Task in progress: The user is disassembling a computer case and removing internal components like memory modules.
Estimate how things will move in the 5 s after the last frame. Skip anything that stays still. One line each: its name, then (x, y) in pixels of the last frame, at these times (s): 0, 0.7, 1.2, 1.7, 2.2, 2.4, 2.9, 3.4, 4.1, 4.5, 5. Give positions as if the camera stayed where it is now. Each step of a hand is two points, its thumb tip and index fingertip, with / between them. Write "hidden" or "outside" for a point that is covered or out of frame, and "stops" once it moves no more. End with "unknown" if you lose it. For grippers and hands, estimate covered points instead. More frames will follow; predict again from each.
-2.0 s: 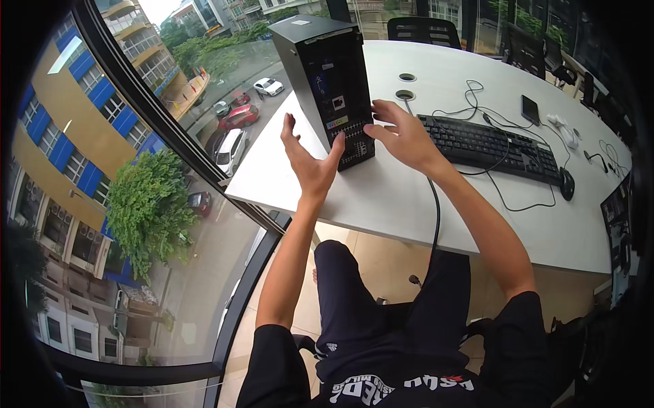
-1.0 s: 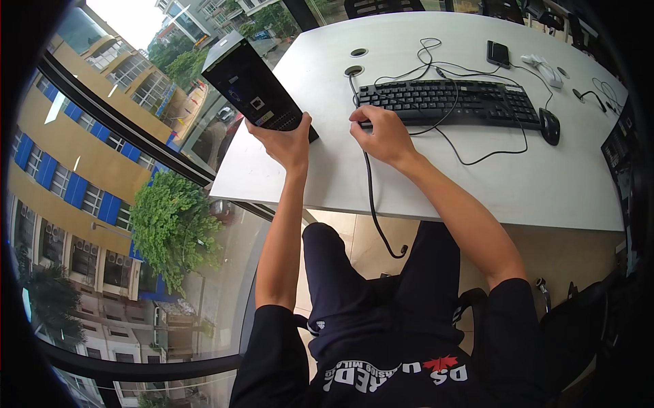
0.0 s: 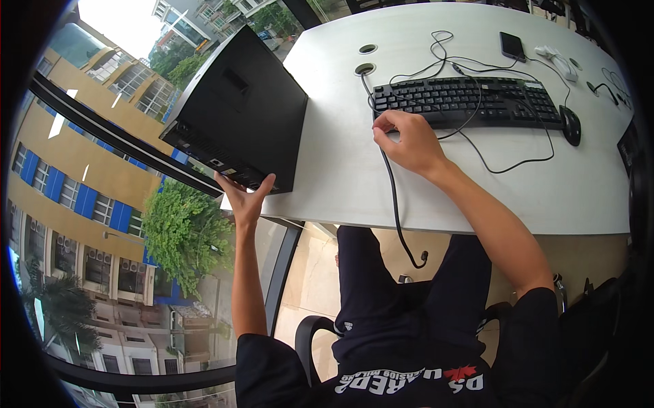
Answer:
computer case side panel: (247, 110) (250, 109) (250, 110) (250, 109) (252, 108) (254, 106) (249, 108) (247, 112) (244, 113) (269, 108) (266, 110)
thick black power cable: (390, 173) (393, 171) (393, 171) (498, 151) (529, 94) (528, 83) (519, 88) (499, 72) stops
black keyboard: (468, 102) (468, 102) (468, 102) (468, 102) (468, 102) (468, 102) (468, 102) (471, 103) (481, 93) stops
left hand: (270, 176)/(226, 160) (256, 150)/(216, 147) (259, 148)/(216, 145) (253, 150)/(214, 150) (249, 152)/(214, 153) (248, 151)/(215, 152) (244, 155)/(211, 158) (256, 150)/(213, 153) (257, 147)/(215, 153) (269, 153)/(220, 160) (267, 157)/(219, 163)
right hand: (377, 132)/(379, 132) (392, 186)/(415, 177) (407, 260)/(427, 258) (518, 227)/(523, 233) (573, 123)/(577, 126) (571, 112)/(575, 112) (553, 90)/(549, 86) (391, 133)/(378, 125) (324, 105)/(334, 96) (305, 78)/(309, 85) (309, 71)/(315, 80)

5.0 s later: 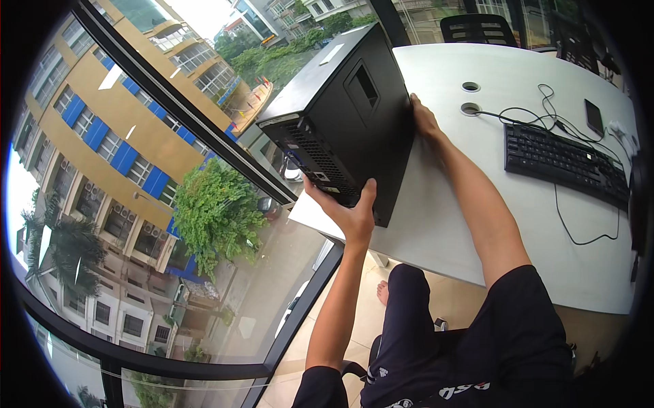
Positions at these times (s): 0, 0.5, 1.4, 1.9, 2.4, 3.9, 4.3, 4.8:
black computer case: (342, 122) (369, 116) (371, 121) (378, 109) (379, 113) (385, 99) (385, 98) (384, 91)
computer case side panel: (366, 122) (375, 125) (376, 128) (383, 114) stops
left hand: (371, 180)/(306, 170) (341, 191)/(308, 154) (371, 208)/(350, 190) (367, 177)/(353, 159) (369, 174)/(352, 154) (368, 164)/(354, 150) (369, 164)/(353, 149) unknown
right hand: (412, 92)/(411, 102) (464, 112)/(455, 119) (488, 136)/(456, 152) (472, 112)/(456, 138) (473, 122)/(458, 137) (348, 107)/(372, 80) (349, 107)/(369, 79) (349, 108)/(369, 86)

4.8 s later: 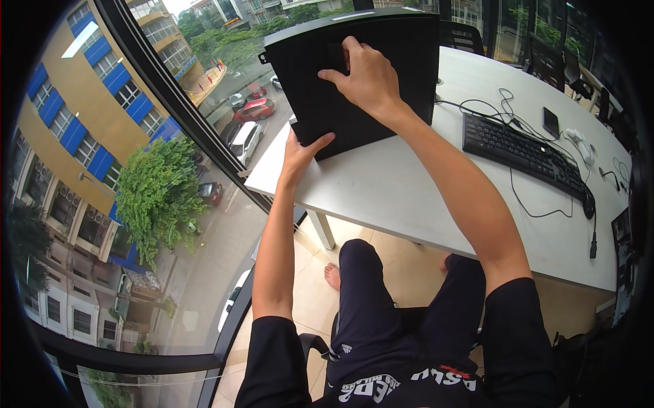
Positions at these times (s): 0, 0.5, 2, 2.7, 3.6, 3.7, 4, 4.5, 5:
black computer case: (354, 70) (354, 63) (351, 63) (354, 77) (347, 76) (348, 77) (347, 78) (345, 83) (342, 82)
computer case side panel: (354, 85) (354, 87) (369, 113) (399, 165) (402, 180) (403, 181) (403, 189) (403, 198) (403, 197)
right hand: (323, 76)/(346, 59) (328, 82)/(351, 63) (378, 84)/(382, 117) (414, 169)/(401, 173) (411, 210)/(401, 209) (409, 213)/(400, 209) (410, 217)/(403, 213) (411, 239)/(405, 233) (403, 246)/(393, 243)

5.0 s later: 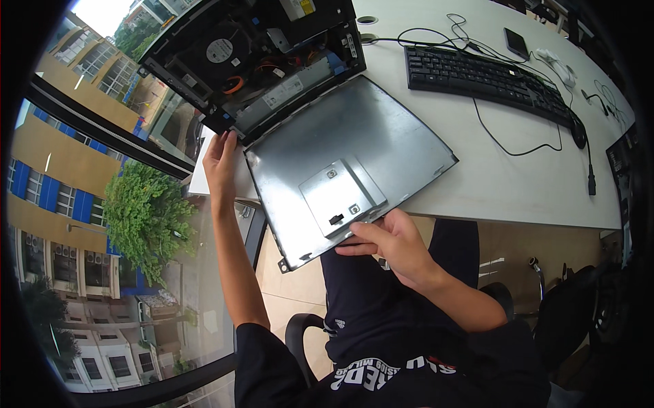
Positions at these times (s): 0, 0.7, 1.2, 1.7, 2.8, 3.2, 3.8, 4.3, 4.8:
computer case side panel: (342, 163) (330, 156) (332, 154) (340, 156) (339, 155) (338, 153) (338, 145) stops
left hand: (230, 134)/(231, 129) (229, 125)/(228, 119) (232, 122)/(229, 114) (232, 120)/(230, 114) (229, 121)/(226, 114) (229, 121)/(227, 114) (229, 121)/(224, 115) (231, 122)/(228, 114) (232, 97)/(225, 93)
right hand: (354, 222)/(342, 219) (329, 209)/(318, 208) (336, 206)/(328, 203) (364, 210)/(351, 206) (372, 259)/(365, 212) (369, 257)/(367, 207) (372, 247)/(376, 200) (376, 255)/(369, 221) (397, 265)/(391, 256)

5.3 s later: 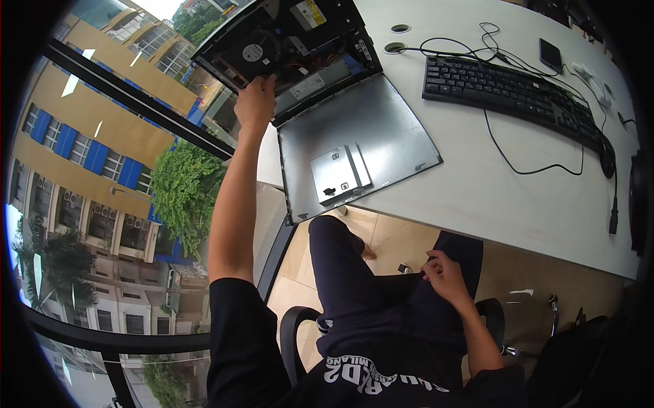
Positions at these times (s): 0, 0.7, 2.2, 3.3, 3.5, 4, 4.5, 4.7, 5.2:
orange SATA cable: (268, 79) (264, 83) (299, 108) (325, 125) (330, 126) (329, 132) (330, 128) (331, 133) (338, 134)
left hand: (274, 78)/(270, 86) (264, 88)/(264, 99) (297, 125)/(297, 115) (322, 130)/(334, 114) (343, 138)/(341, 121) (358, 138)/(339, 136) (356, 136)/(336, 133) (349, 137)/(327, 134) (345, 139)/(320, 137)
right hand: (426, 266)/(428, 254) (427, 268)/(429, 255) (428, 268)/(431, 256) (364, 136)/(366, 125) (371, 135)/(372, 126) stops

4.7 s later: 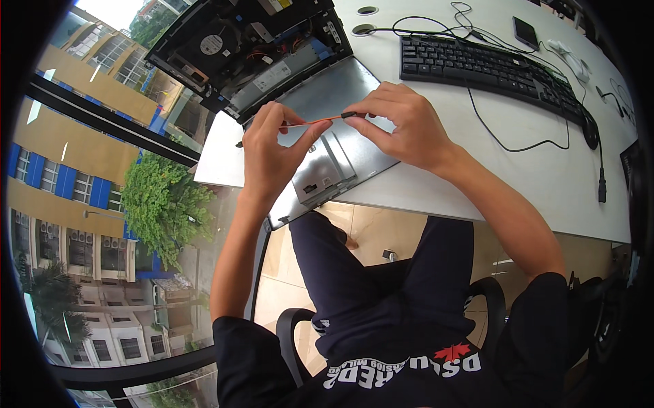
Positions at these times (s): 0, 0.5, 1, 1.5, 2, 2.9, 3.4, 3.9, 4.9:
orange SATA cable: (305, 124) (313, 125) (301, 125) (302, 119) (308, 139) (296, 125) (312, 126) (302, 124) (297, 126)
left hand: (324, 126)/(299, 126) (320, 129)/(292, 130) (313, 128)/(280, 133) (294, 129)/(272, 133) (301, 161)/(276, 167) (278, 144)/(277, 128) (293, 136)/(301, 125) (290, 141)/(287, 125) (275, 151)/(278, 140)
right hand: (352, 123)/(354, 114) (353, 122)/(353, 113) (352, 123)/(352, 115) (356, 117)/(356, 109) (357, 116)/(358, 106) (359, 114)/(359, 105) (354, 122)/(354, 113) (355, 117)/(353, 109) (357, 111)/(356, 100)

